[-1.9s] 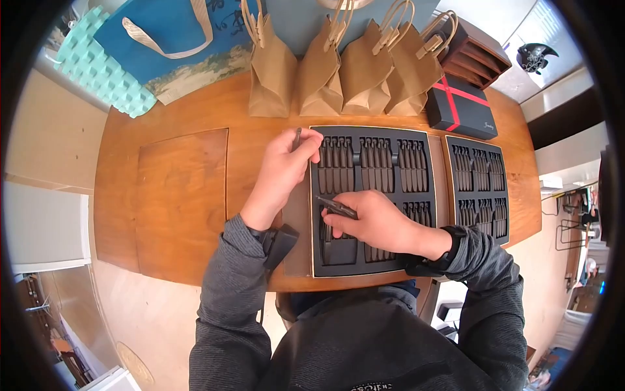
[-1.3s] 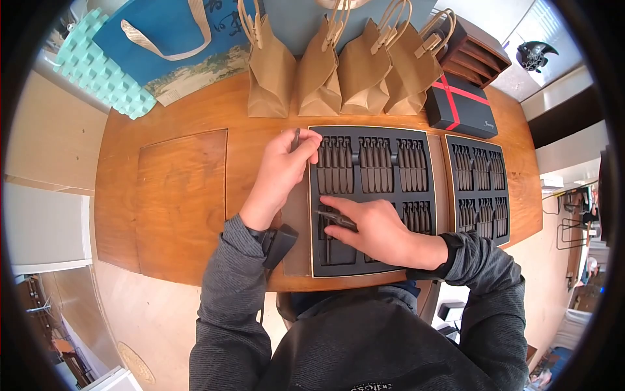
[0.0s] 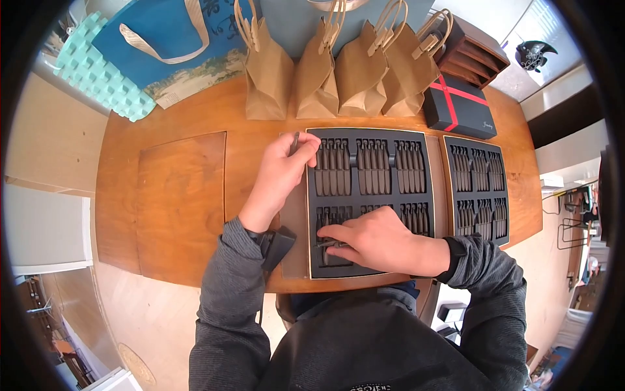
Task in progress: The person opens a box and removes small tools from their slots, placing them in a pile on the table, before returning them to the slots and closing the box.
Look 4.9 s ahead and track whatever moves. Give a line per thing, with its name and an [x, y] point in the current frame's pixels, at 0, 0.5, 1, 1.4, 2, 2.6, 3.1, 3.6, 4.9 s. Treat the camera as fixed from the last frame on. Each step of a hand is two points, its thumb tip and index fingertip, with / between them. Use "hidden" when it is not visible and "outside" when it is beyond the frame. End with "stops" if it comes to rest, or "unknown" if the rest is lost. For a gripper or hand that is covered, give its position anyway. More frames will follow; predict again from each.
small dark ampoule: [294, 146] [294, 146] [296, 146] [314, 160] [334, 193] [327, 217] [326, 219] [325, 235] [322, 247]
small dark ampoule: [333, 243] [333, 241] [335, 241] [366, 166] [364, 144] [344, 189] [338, 190] [328, 209] [330, 260]
left hand: [314, 144]/[317, 142] [314, 145]/[317, 142] [315, 149]/[320, 140] [317, 179]/[340, 143] [302, 135]/[315, 135] unknown
right hand: [332, 255]/[327, 233] [327, 259]/[327, 227] [333, 251]/[330, 226] [346, 173]/[343, 163] [343, 157]/[343, 166] [338, 199]/[333, 189] [336, 205]/[332, 195] [336, 216]/[336, 207] [340, 261]/[326, 228]

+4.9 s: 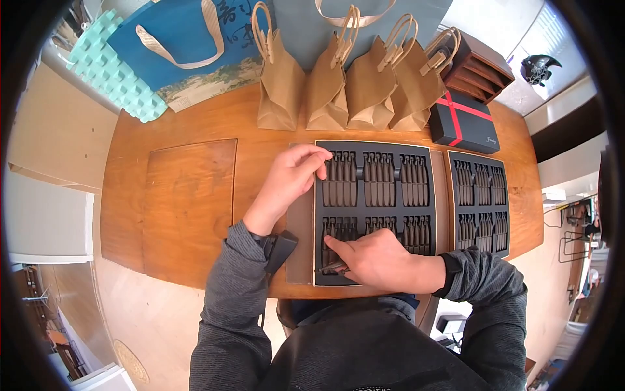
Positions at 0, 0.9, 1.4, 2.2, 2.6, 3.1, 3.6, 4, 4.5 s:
small dark ampoule: [334, 268] [354, 196] [349, 187] [348, 207] [343, 242] [341, 250] [340, 256] stops
small dark ampoule: hidden [361, 205] [371, 203] [372, 205] [367, 231] [364, 233] hidden hidden hidden
small dark ampoule: hidden [366, 207] [375, 205] [375, 209] [370, 234] [367, 236] hidden hidden hidden
right hand: [343, 269]/[331, 237] [349, 216]/[345, 190] [356, 209]/[353, 197] [349, 222]/[342, 194] [348, 243]/[342, 219] [347, 243]/[341, 219] [352, 252]/[343, 232] [351, 253]/[343, 232] [345, 256]/[343, 237]

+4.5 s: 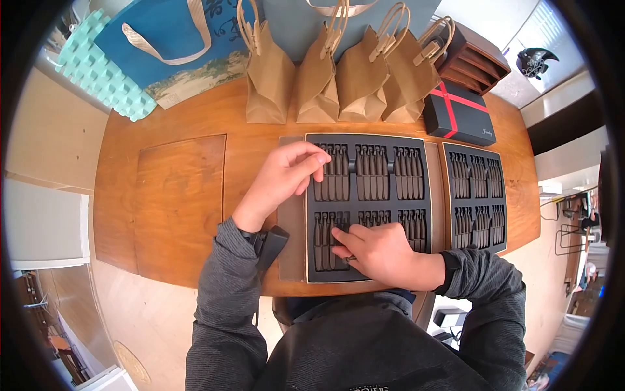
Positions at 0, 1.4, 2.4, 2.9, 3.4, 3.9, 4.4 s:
small dark ampoule: hidden [355, 171] [348, 231] [341, 240] [341, 252] stops
small dark ampoule: hidden [375, 158] [370, 211] [365, 231] hidden hidden hidden
left hand: [321, 156]/[329, 161] [337, 192]/[338, 187] [324, 161]/[329, 168] stops
right hand: [338, 252]/[336, 232] [361, 149]/[348, 150] [348, 221]/[349, 220] [350, 237]/[349, 217] [351, 254]/[346, 235] [352, 254]/[343, 235] [355, 255]/[333, 234]

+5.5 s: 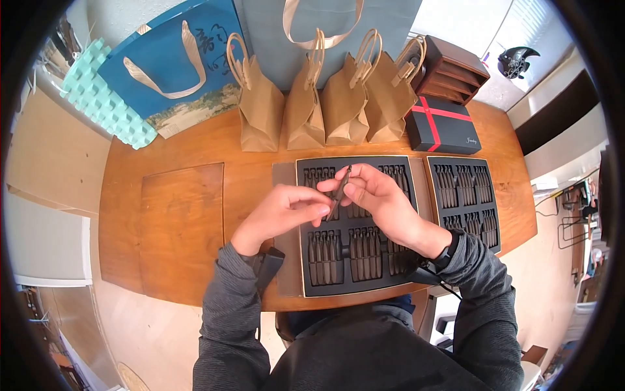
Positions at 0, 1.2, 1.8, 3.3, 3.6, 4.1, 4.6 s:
small dark ampoule: [339, 193] [340, 255] [340, 262] [344, 266] stops
left hand: [325, 208]/[328, 211] [321, 195]/[326, 198] [319, 194]/[325, 198] [311, 271]/[318, 254] [308, 271]/[317, 257] [309, 268]/[317, 258] [313, 277]/[323, 264]
right hand: [346, 187]/[335, 178] [343, 246]/[345, 229] [346, 256]/[344, 238] [363, 278]/[343, 258] [364, 277]/[342, 258] [392, 259]/[372, 244] [400, 265]/[380, 252]

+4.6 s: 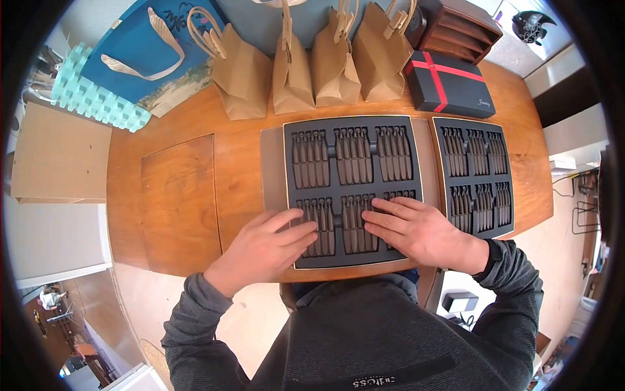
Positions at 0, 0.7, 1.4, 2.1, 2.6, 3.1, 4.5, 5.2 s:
left hand: [300, 249]/[311, 236] [305, 240]/[306, 231] [306, 239]/[308, 228] [285, 223]/[288, 216] [349, 246]/[361, 231] [349, 241]/[362, 223] [355, 245]/[367, 220] [360, 244]/[374, 217]
right hand: [396, 239]/[374, 224] [361, 250]/[332, 233] [346, 250]/[322, 234] [432, 232]/[421, 213] [398, 257]/[383, 232] [394, 254]/[381, 231] [403, 252]/[394, 227] [409, 251]/[397, 223]

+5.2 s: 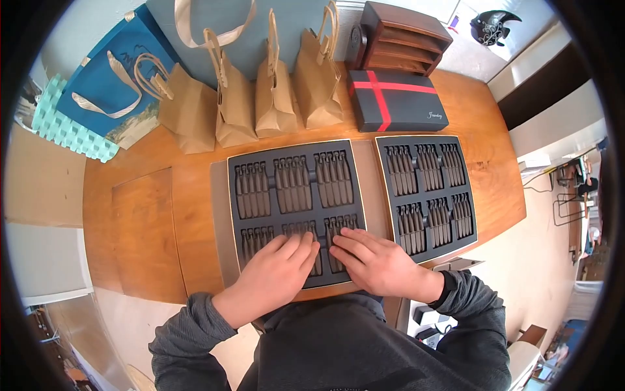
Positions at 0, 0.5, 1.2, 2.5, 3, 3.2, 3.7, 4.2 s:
left hand: [301, 268]/[313, 243] [304, 268]/[312, 245] [305, 267]/[311, 244] [280, 223]/[284, 189] [266, 224]/[270, 192] [249, 224]/[249, 193] [237, 224]/[237, 196] [238, 229]/[236, 198]
right hand: [354, 273]/[338, 247] [351, 275]/[336, 244] [346, 268]/[336, 241] [314, 214]/[306, 185] [306, 214]/[292, 185] [292, 215]/[276, 187] [273, 217]/[255, 193] [305, 207]/[290, 185]

